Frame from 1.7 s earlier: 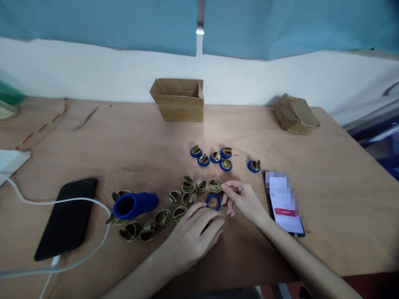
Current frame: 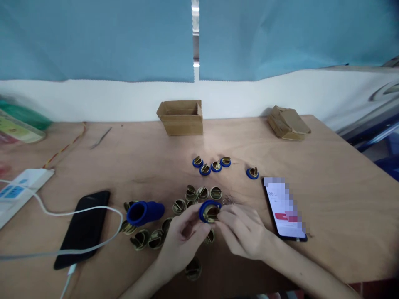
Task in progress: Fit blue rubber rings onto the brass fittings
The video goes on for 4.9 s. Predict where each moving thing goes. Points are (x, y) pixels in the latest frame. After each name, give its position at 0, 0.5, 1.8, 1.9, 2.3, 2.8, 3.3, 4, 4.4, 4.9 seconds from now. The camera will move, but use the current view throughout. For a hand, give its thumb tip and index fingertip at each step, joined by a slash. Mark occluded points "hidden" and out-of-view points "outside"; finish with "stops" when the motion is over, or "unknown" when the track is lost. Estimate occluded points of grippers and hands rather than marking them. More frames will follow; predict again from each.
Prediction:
brass fitting: (211, 213) (210, 210) (210, 215) (210, 215) (211, 205) stops
left hand: (209, 222)/(212, 206) (207, 219)/(213, 201) (208, 222)/(214, 209) (207, 222)/(213, 210) (204, 215)/(206, 209) (202, 211)/(203, 209) (201, 214)/(200, 211) (204, 212)/(201, 202) (206, 216)/(203, 206) (208, 216)/(199, 210)
right hand: (222, 221)/(214, 220) (216, 215)/(213, 203) (218, 215)/(216, 212) (218, 216)/(216, 215) (217, 213)/(215, 210) (215, 214)/(212, 207) (212, 216)/(218, 211) (217, 211)/(215, 199) (217, 218)/(214, 202) (217, 214)/(215, 199)

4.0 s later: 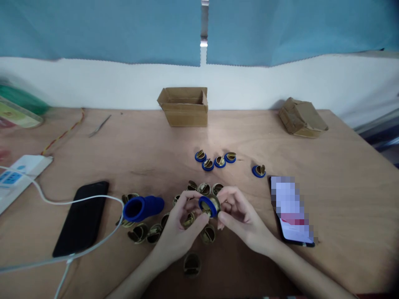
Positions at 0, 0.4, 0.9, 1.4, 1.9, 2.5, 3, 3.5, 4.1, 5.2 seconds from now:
brass fitting: (213, 205) (213, 211) (212, 207) (212, 207) (213, 208) (215, 214) (213, 210) (215, 214) (226, 193) (226, 181)
blue rubber ring: (208, 207) (209, 211) (206, 214) (206, 213) (205, 214) (209, 221) (206, 217) (213, 230) (208, 227) (212, 219)
left hand: (206, 212)/(202, 201) (208, 218)/(205, 205) (210, 218)/(200, 209) (211, 215)/(208, 200) (211, 216)/(212, 204) (217, 220)/(217, 209) (209, 217)/(207, 206) (211, 221)/(210, 208) (209, 215)/(208, 201) (206, 211)/(204, 212)
right hand: (221, 214)/(218, 200) (221, 223)/(218, 203) (221, 218)/(219, 199) (218, 218)/(218, 201) (221, 213)/(220, 201) (223, 213)/(229, 214) (239, 186)/(235, 185) (234, 190)/(234, 197) (231, 188)/(234, 204) (232, 182)/(232, 187)

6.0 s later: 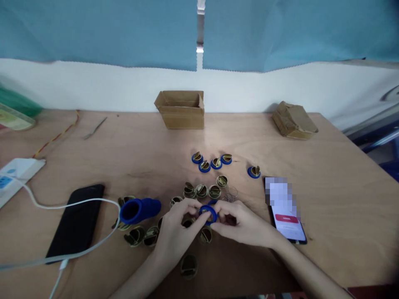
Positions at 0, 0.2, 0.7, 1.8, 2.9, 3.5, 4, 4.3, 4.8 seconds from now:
blue rubber ring: (208, 215) (213, 207) (215, 208) (213, 204) stops
brass fitting: (254, 170) (254, 170) (254, 170) (254, 170) (213, 204) (207, 205) (211, 210) (213, 219) (211, 220)
blue rubber ring: (253, 173) (253, 173) (253, 173) (251, 171) (214, 211) (207, 203) (210, 205) (210, 210) (209, 211)
left hand: (202, 212)/(199, 208) (202, 211)/(203, 208) (202, 210)/(204, 215) (202, 210)/(204, 216) (203, 215)/(208, 210) (202, 208)/(203, 198) (205, 218)/(210, 204) (210, 224)/(213, 204) (214, 228)/(211, 205)
right hand: (212, 227)/(216, 226) (217, 210)/(219, 212) (218, 204)/(220, 213) (256, 173)/(252, 173) (228, 225)/(216, 209) (224, 239)/(207, 235) (215, 214)/(215, 202) (219, 214)/(217, 207) (219, 218)/(214, 210)

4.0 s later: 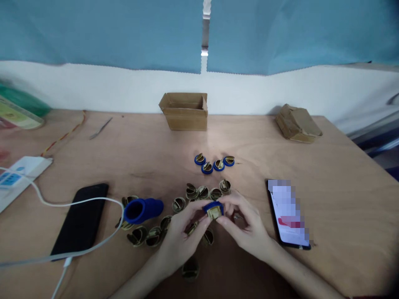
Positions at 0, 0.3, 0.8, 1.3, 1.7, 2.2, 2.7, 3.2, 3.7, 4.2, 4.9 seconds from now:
brass fitting: (214, 212) (216, 221) (214, 222) (216, 220) (213, 221) (212, 223) (210, 221) (212, 223) (209, 213) (213, 216) (216, 215)
blue rubber ring: (213, 207) (213, 212) (212, 213) (216, 214) (213, 214) (211, 213) (208, 213) (212, 220) (208, 218) (209, 222) (210, 231)
left hand: (208, 219)/(213, 206) (213, 226)/(216, 206) (217, 230)/(214, 207) (216, 228)/(217, 210) (218, 228)/(216, 208) (218, 229)/(215, 207) (216, 227)/(214, 204) (216, 231)/(217, 210) (208, 223)/(211, 202) (206, 221)/(205, 214) (213, 225)/(206, 209)
right hand: (219, 216)/(218, 204) (223, 217)/(220, 209) (222, 220)/(218, 212) (223, 216)/(221, 214) (220, 218)/(217, 216) (219, 219)/(215, 215) (219, 220)/(213, 211) (223, 220)/(216, 221) (219, 221)/(213, 222) (217, 213)/(219, 219) (223, 217)/(229, 216)

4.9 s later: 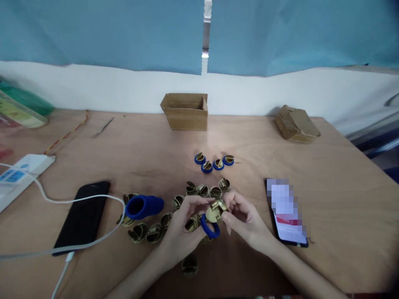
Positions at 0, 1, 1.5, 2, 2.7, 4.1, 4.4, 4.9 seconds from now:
brass fitting: (215, 211) (209, 219) (213, 222) (210, 217) (208, 211) (226, 248) stops
blue rubber ring: (209, 227) (204, 235) (207, 237) (203, 239) (203, 228) (207, 227) (211, 213) (214, 208)
left hand: (213, 221)/(206, 206) (213, 228)/(219, 206) (211, 227)/(220, 209) (210, 225)/(214, 206) (208, 215)/(209, 205) (209, 218)/(206, 202) (207, 215)/(202, 199) (207, 212)/(209, 207)
right hand: (222, 213)/(228, 213) (215, 228)/(222, 229) (217, 224)/(227, 231) (224, 216)/(237, 227) (223, 198)/(225, 202) (231, 234)/(236, 241) (222, 235)/(224, 230) (219, 210)/(224, 214)

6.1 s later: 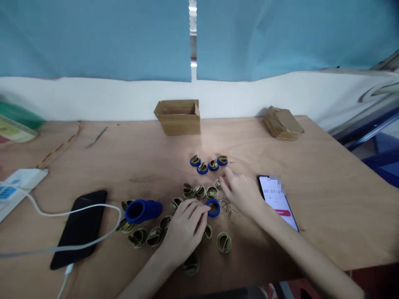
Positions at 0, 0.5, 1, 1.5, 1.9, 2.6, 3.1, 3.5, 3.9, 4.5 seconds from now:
brass fitting: (213, 164) (213, 165) (209, 202) (204, 197) (208, 198) (207, 207) stops
blue rubber ring: (213, 167) (211, 168) (209, 202) (202, 193) (206, 194) (205, 201) stops
left hand: (203, 212)/(209, 212) (202, 211)/(209, 213) (204, 198)/(215, 197) (205, 202)/(210, 188) (211, 208)/(212, 191) (213, 219)/(211, 196) (211, 218)/(211, 197) (210, 219)/(212, 197) (210, 220)/(211, 199) (206, 219)/(212, 196)
right hand: (222, 177)/(223, 178) (214, 163)/(216, 166) (215, 200)/(219, 209) (212, 202)/(208, 191) (215, 203)/(211, 193) (217, 206)/(212, 200) (216, 206)/(211, 204) (216, 207)/(211, 199) (216, 207)/(210, 200) (215, 206)/(211, 204)

